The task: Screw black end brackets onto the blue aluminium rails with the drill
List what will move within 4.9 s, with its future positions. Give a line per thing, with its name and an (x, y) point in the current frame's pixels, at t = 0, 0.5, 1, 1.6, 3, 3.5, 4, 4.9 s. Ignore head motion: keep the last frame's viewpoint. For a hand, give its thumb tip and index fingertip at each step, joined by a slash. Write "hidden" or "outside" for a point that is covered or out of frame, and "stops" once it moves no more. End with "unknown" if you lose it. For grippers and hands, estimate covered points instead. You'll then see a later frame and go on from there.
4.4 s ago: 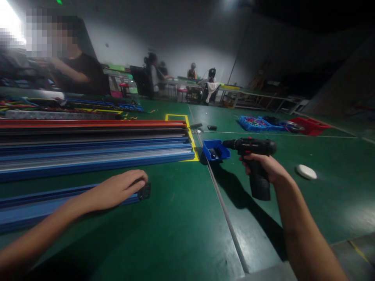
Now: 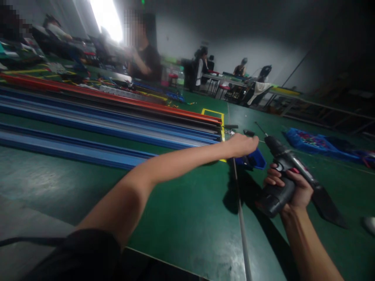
black cordless drill: (285, 168) (243, 178) (223, 179) (223, 180) (223, 181) (222, 180) (230, 181) (232, 180)
left hand: (249, 143)/(251, 141) (176, 138)/(171, 147) (167, 143)/(167, 145) (169, 151)/(169, 151) (171, 154)/(171, 153) (170, 156)/(172, 152) (170, 150)/(171, 149) (171, 157)/(174, 158)
right hand: (286, 174)/(276, 166) (242, 181)/(230, 177) (223, 184)/(212, 182) (224, 186)/(211, 185) (223, 188)/(209, 187) (223, 189)/(209, 187) (230, 189)/(217, 187) (230, 187)/(218, 187)

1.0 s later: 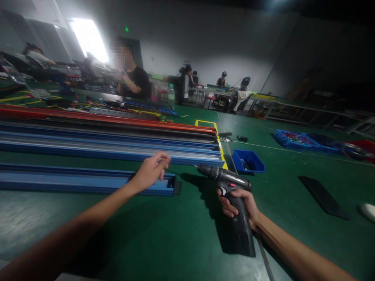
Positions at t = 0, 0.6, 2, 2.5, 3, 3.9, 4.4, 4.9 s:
black cordless drill: (231, 190) (230, 190) (231, 192) (230, 191) (238, 190) (239, 189) (236, 189) (236, 189)
left hand: (171, 160)/(170, 162) (173, 168)/(172, 167) (174, 171)/(174, 170) (175, 173)/(175, 168) (174, 167)/(173, 165) (175, 174)/(177, 174) stops
right hand: (231, 194)/(220, 194) (233, 197)/(220, 197) (232, 199)/(219, 200) (232, 199)/(219, 200) (239, 198)/(227, 199) stops

